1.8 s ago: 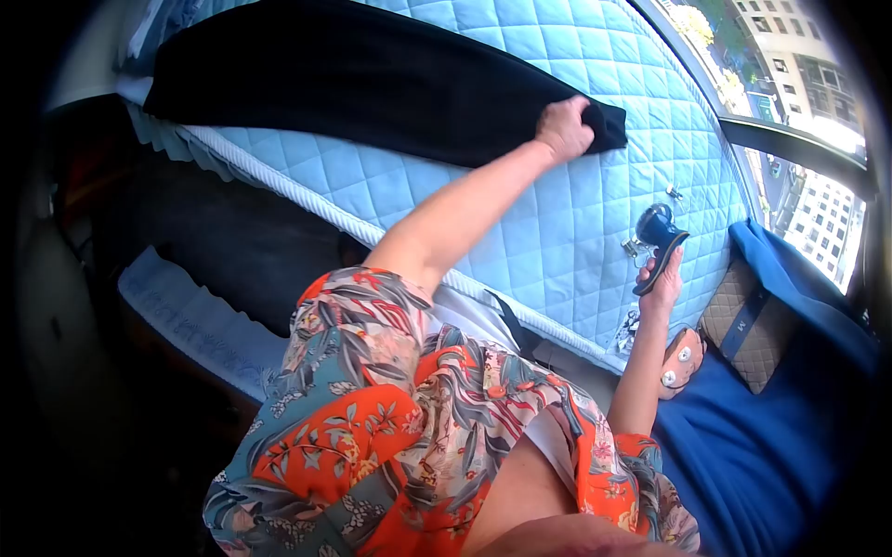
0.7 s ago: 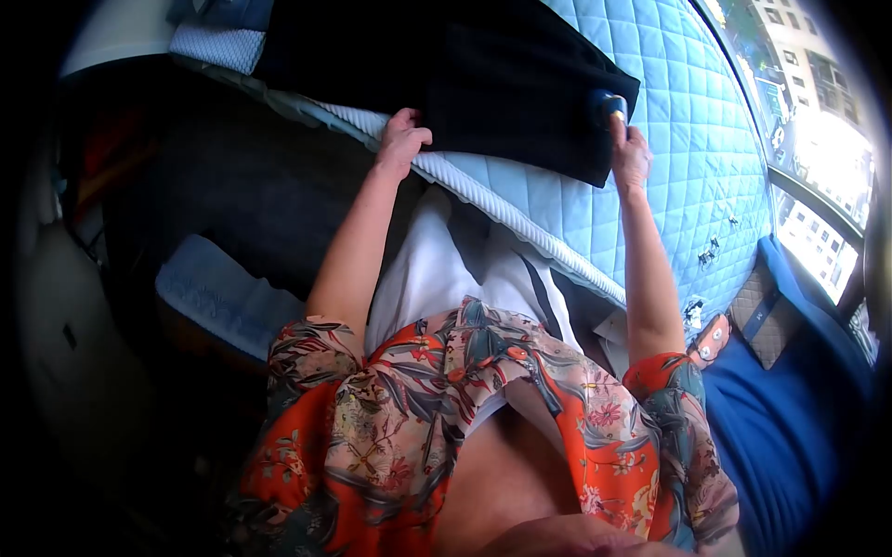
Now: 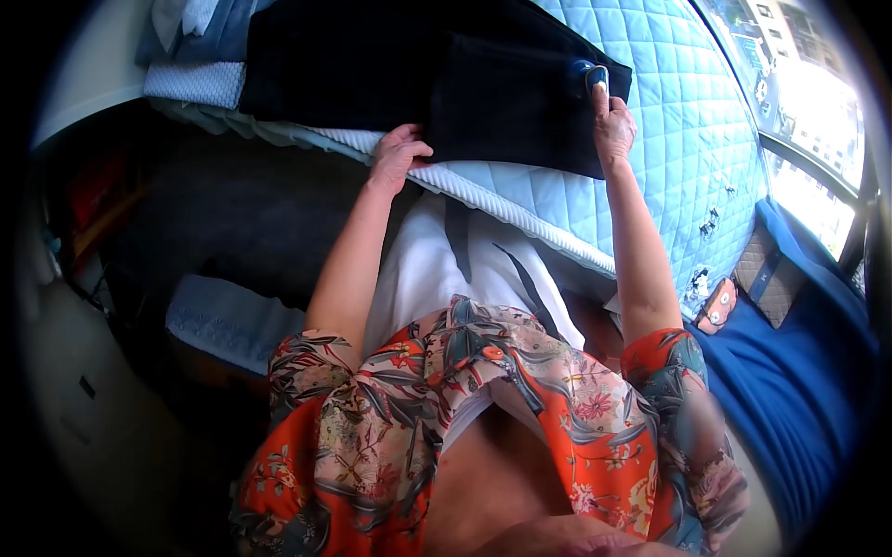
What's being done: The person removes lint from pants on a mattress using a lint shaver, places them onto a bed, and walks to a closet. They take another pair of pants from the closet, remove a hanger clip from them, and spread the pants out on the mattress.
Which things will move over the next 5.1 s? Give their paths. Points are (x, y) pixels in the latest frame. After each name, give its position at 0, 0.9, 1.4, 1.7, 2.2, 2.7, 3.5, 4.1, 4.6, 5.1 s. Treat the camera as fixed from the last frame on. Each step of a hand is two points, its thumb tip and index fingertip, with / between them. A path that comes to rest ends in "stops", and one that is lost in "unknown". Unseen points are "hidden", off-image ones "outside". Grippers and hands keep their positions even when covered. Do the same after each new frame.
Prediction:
black pants: (439, 77) (466, 66) (464, 55) (455, 57) (461, 61) (461, 60) (472, 55) (468, 51) (445, 49) (517, 39)
blue lint shaver: (591, 81) (528, 83) (563, 86) (546, 76) (579, 137) (594, 127) (478, 77) (531, 81) (653, 121) (682, 190)
left hand: (428, 149)/(429, 128) (454, 124)/(442, 103) (406, 36)/(400, 25) (353, 48)/(350, 40) (354, 50)/(352, 41) (350, 45)/(349, 38) (360, 43)/(359, 35) (355, 41)/(354, 35) (328, 35)/(319, 32) outside
right hand: (587, 84)/(597, 107) (515, 94)/(536, 104) (555, 91)/(569, 111) (536, 84)/(555, 93) (582, 143)/(590, 159) (602, 129)/(607, 150) (452, 89)/(474, 97) (512, 90)/(528, 101) (675, 122)/(654, 129) (695, 202)/(678, 201)

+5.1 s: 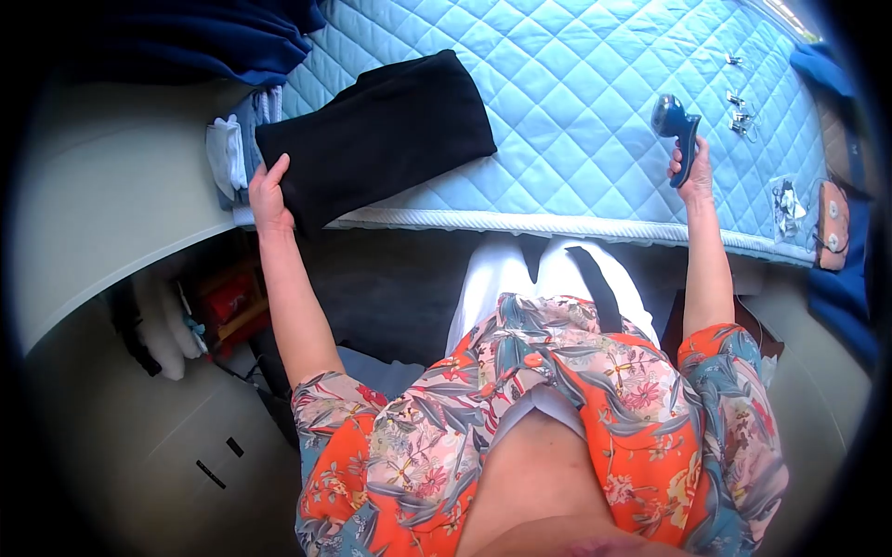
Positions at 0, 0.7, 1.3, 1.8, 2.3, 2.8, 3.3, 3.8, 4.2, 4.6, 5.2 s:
black pants: (376, 136) (168, 60) outside (285, 96) (131, 62) (471, 96) (457, 102) stops
blue lint shaver: (679, 130) (678, 156) (706, 174) (706, 174) (706, 174) (694, 159) (691, 182) (589, 56) (553, 64) (488, 88) (502, 69)
right hand: (697, 133)/(679, 143) (683, 170)/(701, 172) outside (585, 41)/(567, 13) outside (687, 174)/(692, 161) (687, 206)/(693, 202) (612, 79)/(628, 90) (591, 61)/(594, 86) (525, 90)/(548, 95) (542, 61)/(561, 82)

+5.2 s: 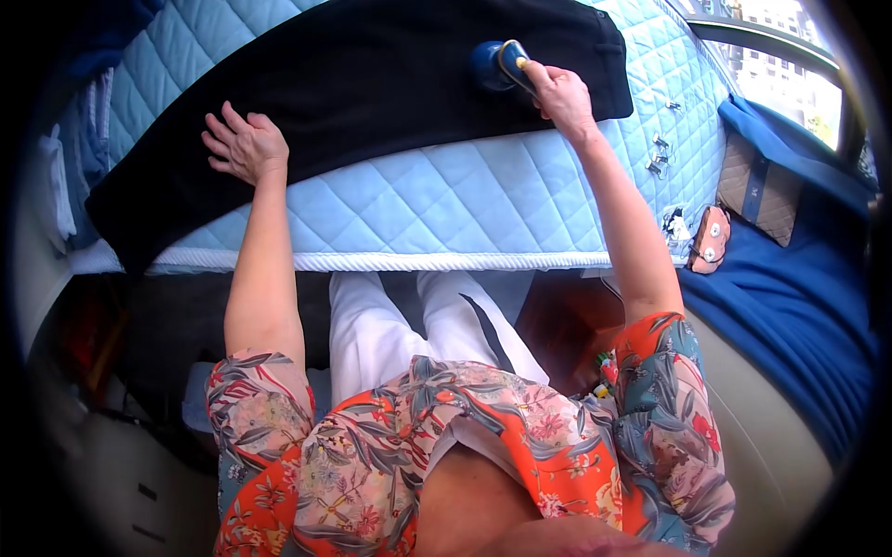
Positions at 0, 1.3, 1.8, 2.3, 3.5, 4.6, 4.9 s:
blue lint shaver: (505, 67) (567, 72) (534, 94) (568, 103) outside (451, 30) (624, 60)
right hand: (526, 64)/(529, 90) (572, 72)/(571, 101) (542, 94)/(540, 124) (572, 106)/(569, 136) outside/(424, 11) (467, 41)/(483, 70) (619, 55)/(613, 84)

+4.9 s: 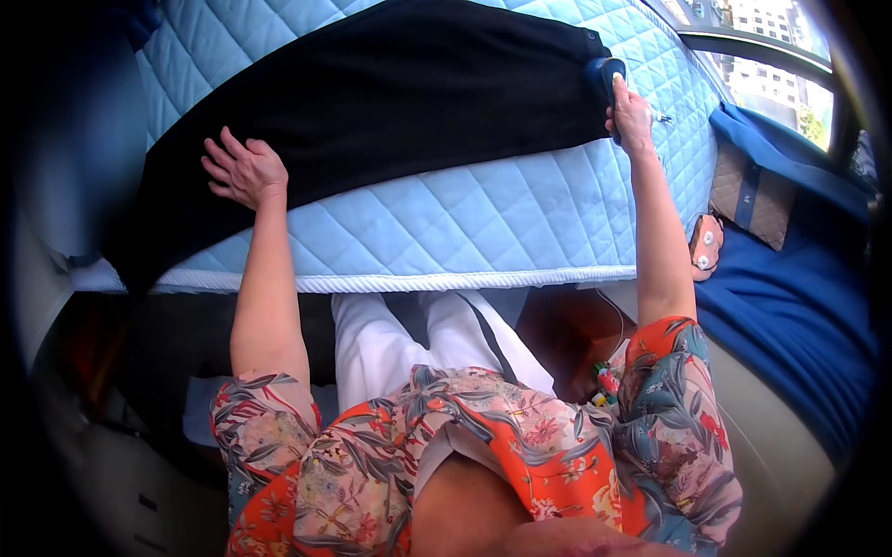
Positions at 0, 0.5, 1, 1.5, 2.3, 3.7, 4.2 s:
blue lint shaver: (608, 81) (601, 86) (600, 56) (376, 128) (254, 161) (231, 123) (151, 253)
left hand: (249, 141)/(225, 129) (251, 142)/(227, 130) (244, 151)/(220, 139) (255, 151)/(229, 141) (162, 260)/(140, 261) (159, 271)/(143, 271) (160, 272)/(144, 273)
right hand: (604, 74)/(599, 102) (602, 85)/(596, 112) (613, 52)/(603, 77) (392, 132)/(415, 145) (262, 165)/(300, 168) (232, 127)/(273, 115) (155, 255)/(184, 228)

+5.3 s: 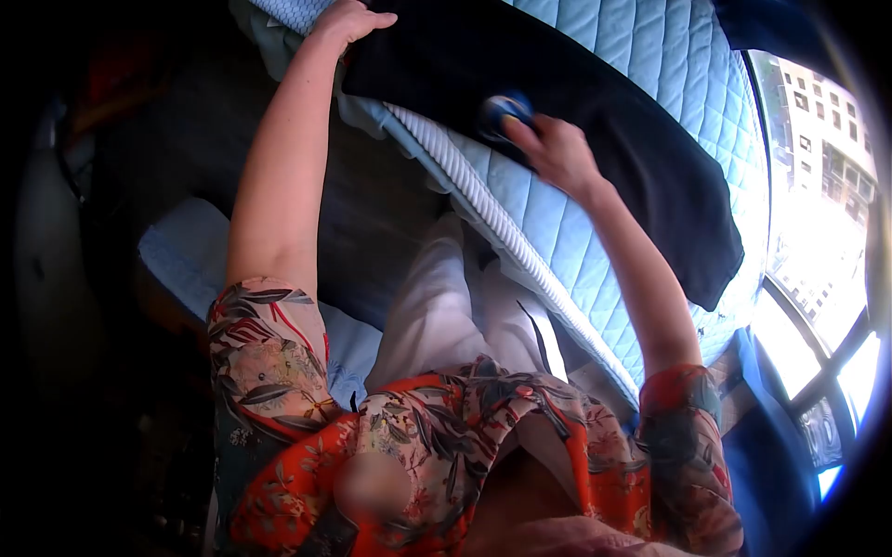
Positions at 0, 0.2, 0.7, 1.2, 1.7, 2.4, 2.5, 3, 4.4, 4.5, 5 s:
black pants: (557, 104) (562, 119) (565, 118) (580, 121) (577, 110) (596, 133) (594, 136) (591, 125) (640, 147) (642, 149) (647, 151)
blue lint shaver: (509, 118) (436, 79) (547, 144) (679, 247) (645, 209) (659, 235) (666, 256) (693, 246) (717, 256) (716, 252) (712, 250)
left hand: (388, 19)/(364, 24) (386, 14)/(368, 22) (399, 24)/(376, 20) (360, 3)/outside outside (524, 83)/(517, 61) (526, 94)/(520, 77) (515, 85)/(498, 61) (563, 59)/(550, 30) (535, 46)/(512, 22) (553, 64)/(527, 43)
right hand: (509, 123)/(525, 143) (446, 94)/(470, 110) (551, 158)/(561, 176) (681, 252)/(673, 264) (644, 232)/(650, 231) (659, 248)/(658, 254) (663, 263)/(664, 272) (697, 252)/(687, 267) (724, 252)/(704, 265) (722, 247)/(702, 258) (726, 257)/(706, 264)

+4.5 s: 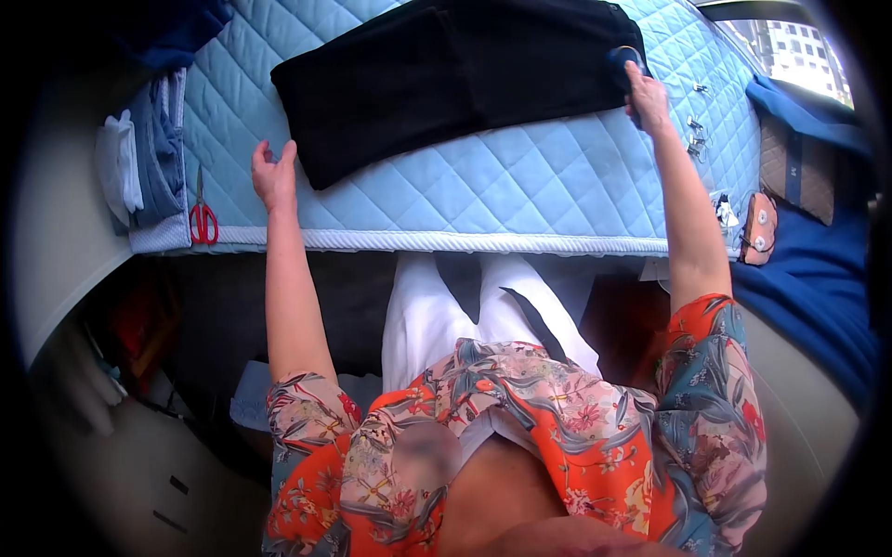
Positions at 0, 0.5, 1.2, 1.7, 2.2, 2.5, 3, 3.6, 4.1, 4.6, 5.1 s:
black pants: (460, 77) (470, 71) (517, 57) (480, 120) (429, 205) (617, 183) (654, 243) (548, 229) (342, 271) (255, 367) (255, 367)
blue lint shaver: (627, 70) (614, 76) (682, 162) (657, 178) (657, 178) (657, 178) hidden hidden hidden hidden hidden
left hand: (295, 138)/(276, 138) (319, 128)/(304, 128) (324, 115)/(317, 108) (268, 297)/(256, 255) (331, 367)/(313, 341) (538, 262)/(516, 243) (632, 279)/(612, 268) (519, 327)/(497, 317) (349, 464)/(335, 455) (386, 460)/(388, 460) (340, 340)/(344, 350)
right hand: (622, 61)/(620, 91) (627, 69)/(620, 95) (701, 167)/(685, 173) (674, 183)/(677, 185) (582, 109)/(579, 113) (659, 166)/(648, 166) (718, 211)/(708, 212) (604, 115)/(591, 118) (321, 83)/(314, 94) (460, 257)/(457, 256) (568, 280)/(569, 282)

